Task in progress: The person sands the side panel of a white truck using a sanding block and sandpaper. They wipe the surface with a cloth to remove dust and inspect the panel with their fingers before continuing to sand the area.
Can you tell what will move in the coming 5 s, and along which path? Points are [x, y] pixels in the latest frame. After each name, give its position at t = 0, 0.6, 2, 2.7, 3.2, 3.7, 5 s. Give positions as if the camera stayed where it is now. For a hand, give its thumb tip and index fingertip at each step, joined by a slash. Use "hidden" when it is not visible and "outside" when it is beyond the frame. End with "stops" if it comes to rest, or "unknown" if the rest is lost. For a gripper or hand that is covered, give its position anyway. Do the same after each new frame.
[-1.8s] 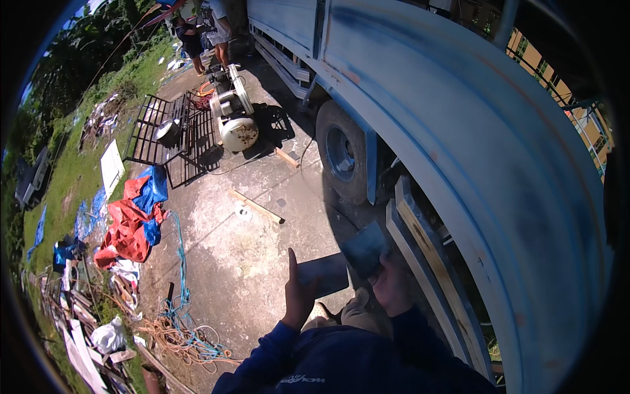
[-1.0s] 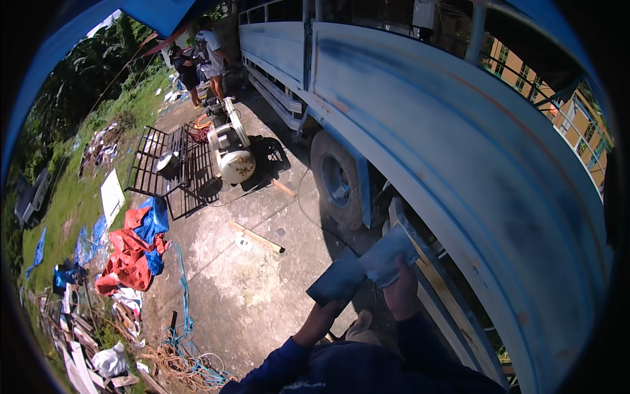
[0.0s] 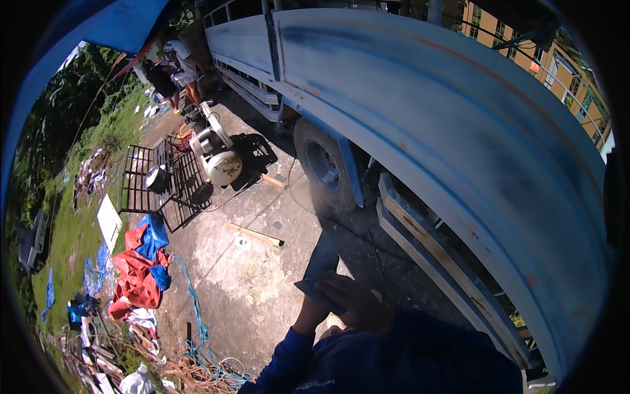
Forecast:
rectangular metal putty spreader: [322, 259] [323, 260] [335, 282] [334, 289] [317, 298] [329, 284] [237, 345]
rectangular metal putty spreader: [319, 295] [325, 273] [353, 281] [340, 250] [360, 255] [350, 275] [336, 258]
left hand: [334, 291]/[336, 275] [338, 295]/[336, 275] [328, 278]/[316, 261] [339, 302]/[336, 284] [303, 296]/[311, 289] [330, 293]/[329, 281] [242, 361]/[217, 347]
right hand: [333, 299]/[318, 279] [337, 280]/[328, 258] [354, 289]/[351, 271] [343, 258]/[344, 245] [366, 265]/[366, 252] [350, 264]/[354, 249] [341, 262]/[343, 258]

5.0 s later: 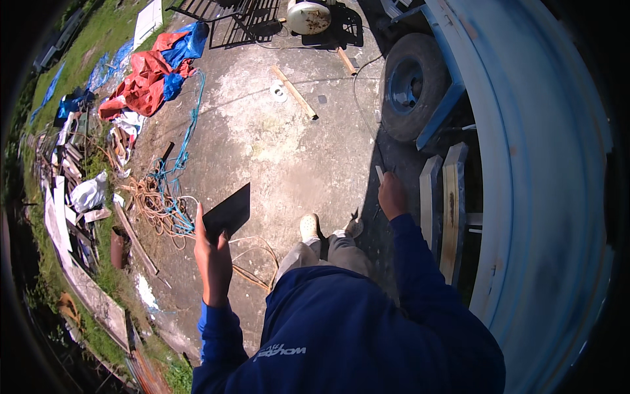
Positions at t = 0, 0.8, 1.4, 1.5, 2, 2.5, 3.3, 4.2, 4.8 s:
rectangular metal putty spreader: [227, 213] [389, 206] [373, 197] [379, 196] [395, 200] [416, 244] [424, 301] [445, 352] [419, 325]
rectangular metal putty spreader: [380, 175] [422, 196] [355, 259] [366, 247] [416, 189] [453, 240] [454, 313] [421, 372] [425, 370]
left hand: [221, 236]/[202, 205] [390, 224]/[398, 205] [380, 218]/[382, 149] [388, 228]/[388, 160] [403, 236]/[413, 185] [421, 258]/[434, 214] [417, 309]/[434, 294] [403, 367]/[413, 354] [383, 327]/[392, 329]
right hand: [382, 184]/[386, 181] [429, 203]/[409, 188] [378, 234]/[370, 214] [382, 217]/[384, 192] [400, 207]/[419, 180] [452, 246]/[458, 224] [466, 316]/[472, 308] [428, 381]/[430, 365] [407, 375]/[423, 375]

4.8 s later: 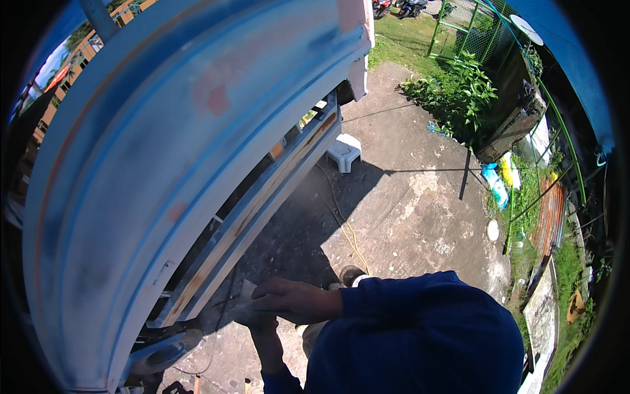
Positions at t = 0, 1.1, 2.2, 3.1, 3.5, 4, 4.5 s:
rectangular metal putty spreader: [246, 294] [279, 245] [420, 143] [414, 79] [411, 58] [392, 27] [365, 25]
rectangular metal putty spreader: [246, 314] [294, 257] [446, 138] [431, 85] [424, 77] [403, 28] [392, 38]
left hand: [277, 326]/[271, 318] [281, 258]/[270, 241] [412, 135]/[416, 145] [413, 79]/[414, 79] [411, 58]/[410, 59] [391, 30]/[393, 27] [364, 29]/[362, 25]
right hand: [271, 314]/[252, 304] [293, 266]/[290, 243] [444, 142]/[444, 134] [432, 76]/[433, 80] [422, 71]/[420, 74] [412, 32]/[408, 28] [394, 37]/[395, 37]

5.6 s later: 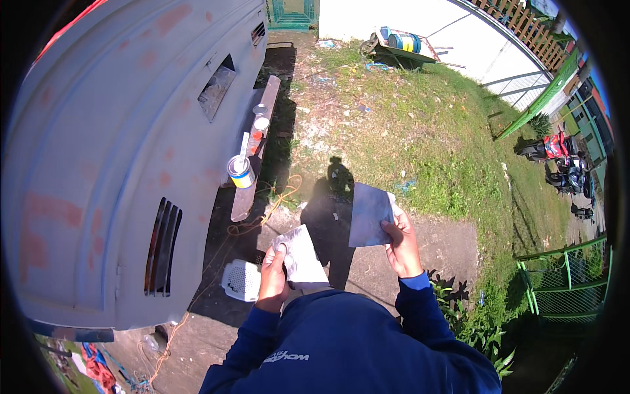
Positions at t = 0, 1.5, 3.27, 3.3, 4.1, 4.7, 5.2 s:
rectangular metal putty spreader: [301, 259] [243, 213] [243, 198] [243, 197] [242, 182] [240, 172] [245, 170]
rectangular metal putty spreader: [372, 216] [228, 204] [220, 200] [220, 198] [224, 189] [217, 181] [220, 171]
long flat putty mixing stick: [244, 148] [244, 148] [254, 156] [255, 155] [245, 135] [250, 139] [254, 132]
left hand: [284, 247]/[287, 240] [233, 211]/[238, 214] [232, 203]/[238, 202] [232, 202]/[238, 202] [232, 188]/[240, 185] [229, 183]/[232, 176] [231, 177]/[234, 169]
right hand: [383, 223]/[385, 204] [345, 156]/[342, 151] [254, 150]/[255, 153] [255, 147]/[256, 151] [248, 119]/[250, 121] [249, 127]/[250, 129] [258, 128]/[253, 127]

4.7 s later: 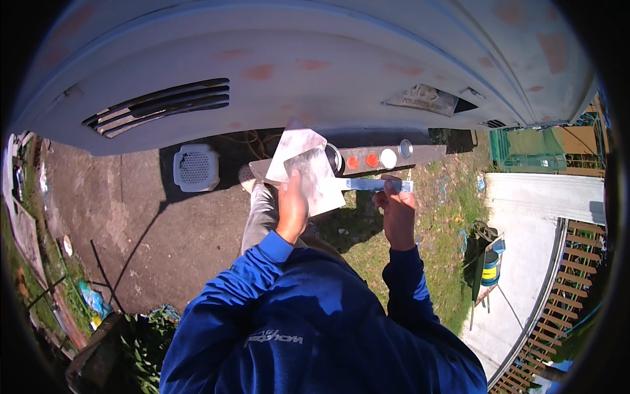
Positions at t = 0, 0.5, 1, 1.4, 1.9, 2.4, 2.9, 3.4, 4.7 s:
rectangular metal putty spreader: [315, 181] [319, 197] [304, 200] [274, 203] [279, 202] [302, 180] [321, 181] [324, 201] [261, 230]
rectangular metal putty spreader: [294, 147] [310, 154] [294, 157] [258, 167] [263, 164] [290, 150] [311, 142] [316, 153] [243, 187]
long flat putty mixing stick: [368, 185] [379, 217] [373, 196] [354, 164] [351, 169] [380, 167] [375, 183] [387, 206] [346, 162]
left hand: [295, 169]/[307, 167] [303, 180]/[318, 174] [289, 183]/[300, 178] [256, 191]/[259, 183] [266, 191]/[272, 187] [290, 169]/[292, 168] [305, 167]/[313, 162] [308, 179]/[321, 174] [241, 221]/[243, 209]
right hand: [387, 185]/[383, 182] [387, 225]/[389, 219] [398, 206]/[394, 196] [365, 160]/[357, 161] [364, 165]/[354, 167] [406, 171]/[398, 168] [400, 182]/[390, 178] [398, 213]/[401, 206] [356, 170]/[356, 172]

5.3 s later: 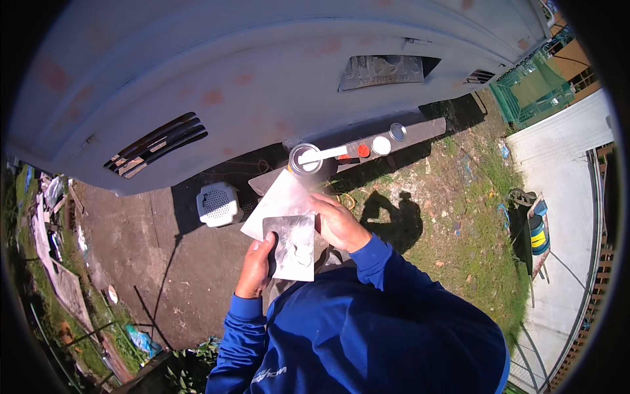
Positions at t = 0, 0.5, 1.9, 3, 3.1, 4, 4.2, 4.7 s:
rectangular metal putty spreader: [289, 247] [337, 222] [333, 256] [372, 196] [369, 198] [301, 220] [299, 229] [301, 234]
rectangular metal putty spreader: [281, 203] [375, 148] [324, 218] [367, 152] [357, 154] [388, 163] [381, 159] [379, 153]
left hand: [270, 235]/[280, 228] [315, 211]/[325, 209] [319, 245]/[322, 247] [360, 183]/[364, 186] [353, 177]/[361, 180] [284, 227]/[286, 221] [284, 238]/[283, 233] [289, 240]/[287, 235]
right hand: [313, 198]/[298, 196] [400, 141]/[386, 136] [363, 207]/[368, 213] [399, 132]/[382, 133] [412, 120]/[393, 125] [389, 157]/[389, 149] [385, 153]/[382, 144] [381, 144]/[378, 141]

